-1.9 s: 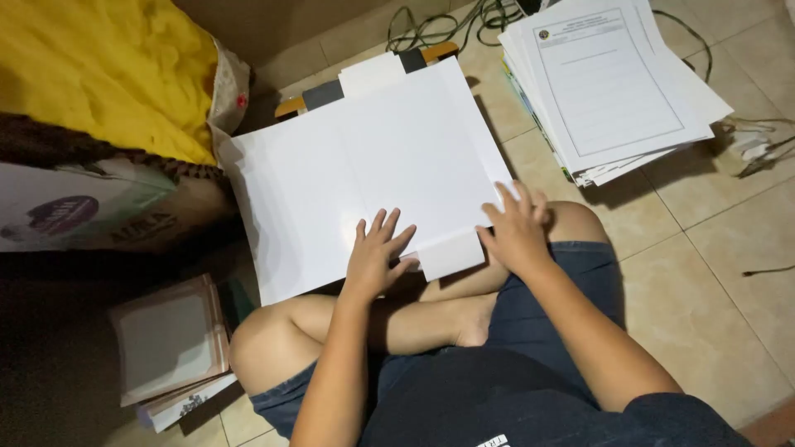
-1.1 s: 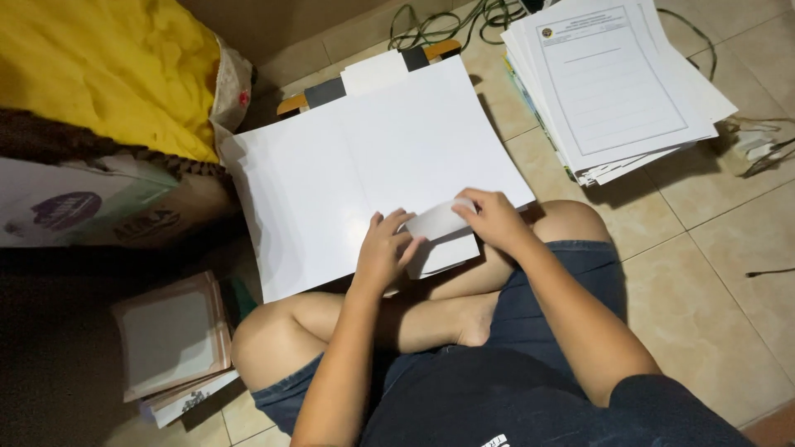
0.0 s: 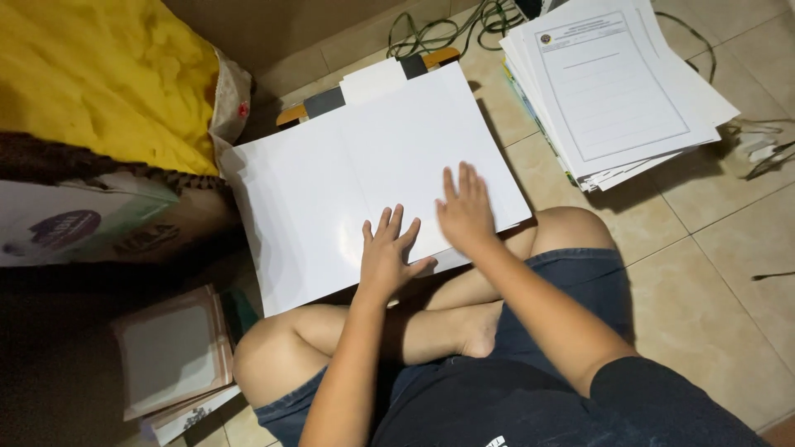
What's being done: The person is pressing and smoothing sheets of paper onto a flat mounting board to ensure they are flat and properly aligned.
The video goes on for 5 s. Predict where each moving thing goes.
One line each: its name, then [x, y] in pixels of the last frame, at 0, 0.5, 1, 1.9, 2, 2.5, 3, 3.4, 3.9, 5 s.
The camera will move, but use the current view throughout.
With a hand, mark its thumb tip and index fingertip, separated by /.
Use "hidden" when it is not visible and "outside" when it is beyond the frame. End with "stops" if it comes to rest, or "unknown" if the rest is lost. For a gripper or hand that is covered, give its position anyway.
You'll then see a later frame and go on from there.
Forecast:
white paper folder with printed cover: [374, 187] [375, 187] [373, 187] [373, 187] [374, 186] [373, 186] [374, 185] [376, 186] [379, 187] [356, 192]
left hand: [433, 260]/[418, 221] [433, 264]/[418, 221] [420, 239]/[416, 218] [417, 237]/[415, 211] [417, 238]/[419, 217] [421, 241]/[422, 223] [438, 251]/[422, 221] [436, 262]/[420, 224] [435, 259]/[419, 225] [434, 248]/[445, 220]
right hand: [438, 202]/[446, 172] [418, 210]/[432, 178] [412, 210]/[418, 180] [418, 209]/[422, 179] [430, 201]/[435, 172] [454, 191]/[464, 163] [450, 192]/[459, 164] [460, 198]/[468, 172] [464, 199]/[470, 172] [475, 219]/[458, 197]

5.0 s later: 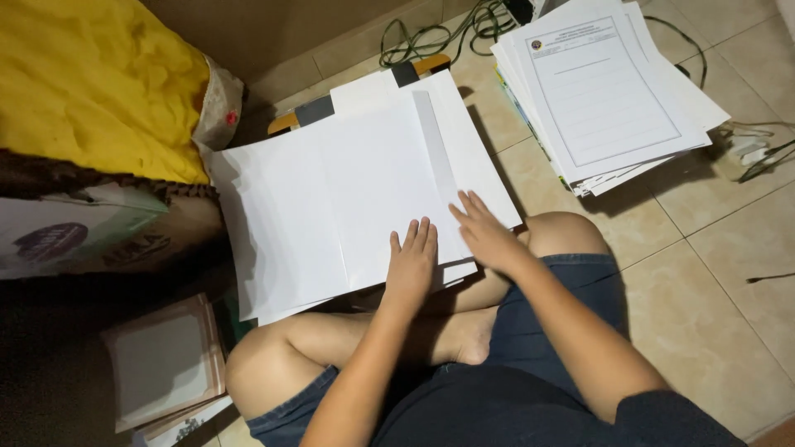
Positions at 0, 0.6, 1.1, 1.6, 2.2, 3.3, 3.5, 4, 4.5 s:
white paper folder with printed cover: [344, 201] [339, 199] [338, 194] [336, 197] [334, 199] [337, 198] [337, 199] [445, 206] [377, 191]
left hand: [423, 256]/[434, 227] [450, 258]/[450, 214] [454, 256]/[445, 211] [455, 256]/[443, 210] [454, 259]/[442, 212] [457, 259]/[443, 213] [454, 258]/[445, 213] [471, 338]/[478, 328] [288, 213]/[259, 216]
right hand: [464, 227]/[447, 204] [417, 176]/[429, 144] [420, 151]/[422, 125] [429, 180]/[431, 153] [427, 172]/[431, 148] [411, 132]/[415, 107] [438, 184]/[435, 159] [553, 192]/[554, 178] [473, 167]/[481, 153]

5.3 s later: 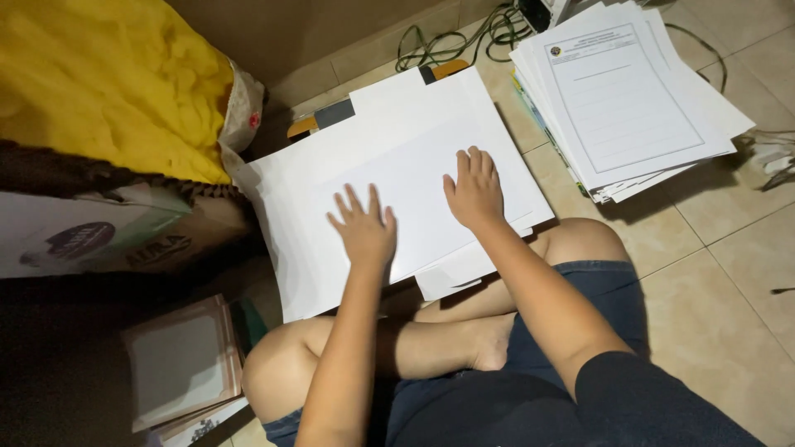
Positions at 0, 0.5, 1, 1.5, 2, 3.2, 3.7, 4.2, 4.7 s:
left hand: [388, 210]/[372, 189] [373, 197]/[344, 184] [378, 192]/[350, 177] [369, 191]/[341, 176] [390, 191]/[369, 172] [369, 194]/[352, 178] [370, 197]/[351, 180] stops
right hand: [446, 178]/[461, 156] [456, 160]/[471, 136] [448, 150]/[462, 125] [441, 150]/[454, 122] [421, 165]/[429, 135] [414, 171]/[422, 142] [449, 153]/[469, 130] [458, 182]/[481, 156] [377, 225]/[375, 196]

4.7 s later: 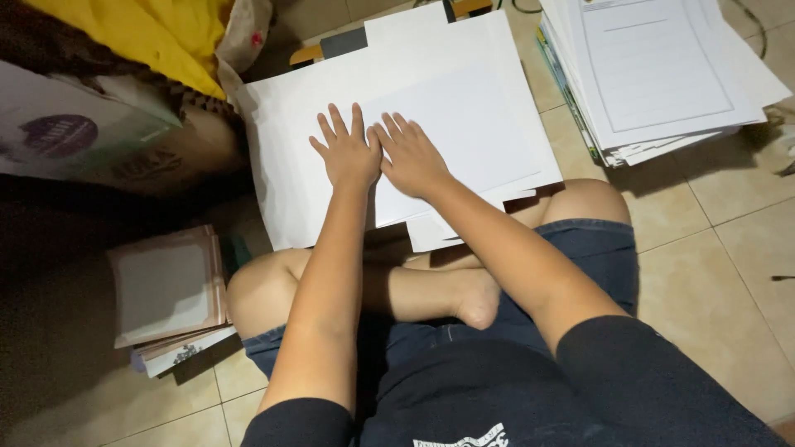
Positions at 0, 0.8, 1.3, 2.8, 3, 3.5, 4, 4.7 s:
left hand: [372, 129]/[355, 109] [374, 129]/[353, 110] [373, 128]/[350, 111] [372, 128]/[350, 110] [373, 128]/[350, 111] [366, 126]/[333, 115] [366, 124]/[347, 106] [370, 128]/[353, 110]
right hand: [375, 157]/[376, 127] [424, 157]/[439, 123] [448, 90]/[473, 64] [453, 96]/[472, 72] [400, 123]/[398, 95] [452, 107]/[477, 83] [438, 118]/[457, 93] [450, 100]/[475, 72]

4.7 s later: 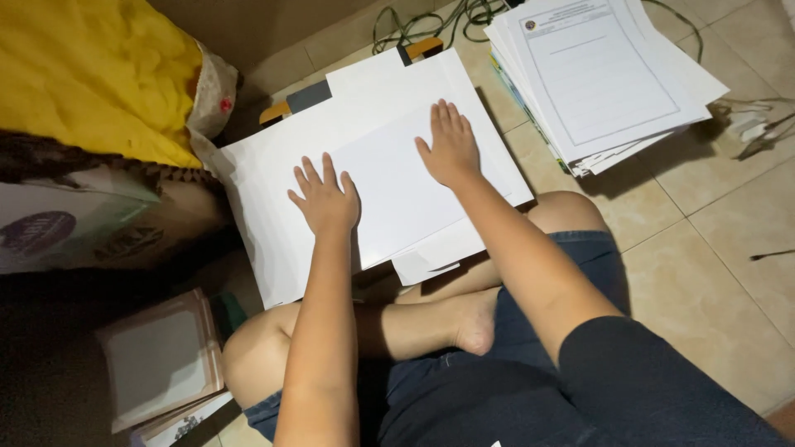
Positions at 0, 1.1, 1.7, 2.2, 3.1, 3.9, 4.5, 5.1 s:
white paper folder with printed cover: [397, 186] [397, 186] [394, 184] [401, 183] [366, 173] [594, 61] [593, 68] [593, 68]
unfolded white folder sheet with tab: [353, 128] [353, 128] [353, 128] [353, 128] [353, 128] [353, 128] [353, 128] [372, 177]
left hand: [343, 175]/[325, 159] [345, 175]/[319, 161] [354, 243]/[330, 224] [363, 245]/[344, 224] [385, 234]/[371, 222] [394, 218]/[386, 191] [416, 241]/[410, 213] [417, 255]/[416, 225]
right hand: [416, 138]/[435, 109] [439, 152]/[458, 127] [455, 166]/[475, 139] [494, 162]/[498, 147] [466, 244]/[457, 224] [620, 123]/[629, 123] [449, 247]/[444, 217] [444, 262]/[444, 228]

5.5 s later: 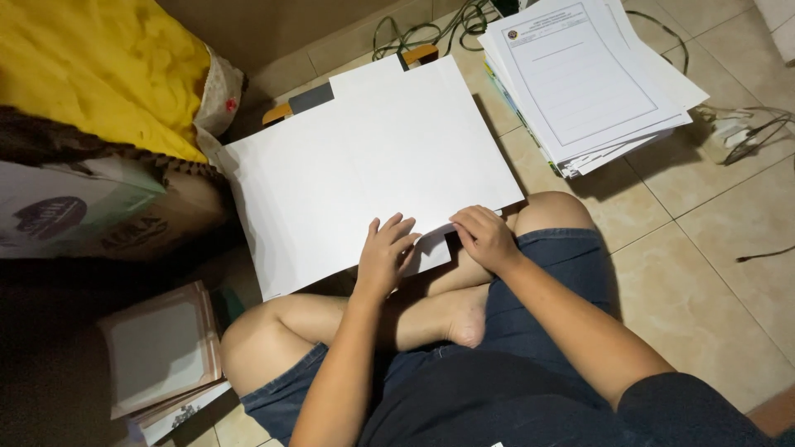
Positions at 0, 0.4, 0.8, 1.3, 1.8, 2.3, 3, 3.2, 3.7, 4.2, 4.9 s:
left hand: [415, 248]/[420, 238] [414, 236]/[411, 236] [411, 232]/[412, 236] [407, 227]/[399, 213] [414, 233]/[407, 211] [419, 240]/[405, 212] [395, 242]/[401, 219] [397, 242]/[404, 220] [401, 239]/[403, 221] [412, 238]/[403, 223] [397, 237]/[403, 223]
right hand: [453, 222]/[450, 223] [467, 213]/[456, 208] [465, 208]/[458, 202] [462, 212]/[453, 196] [439, 215]/[446, 185] [420, 204]/[432, 173] [400, 204]/[405, 173] [423, 189]/[435, 160] [424, 187]/[431, 159] [421, 188]/[432, 158] [405, 210]/[406, 183]

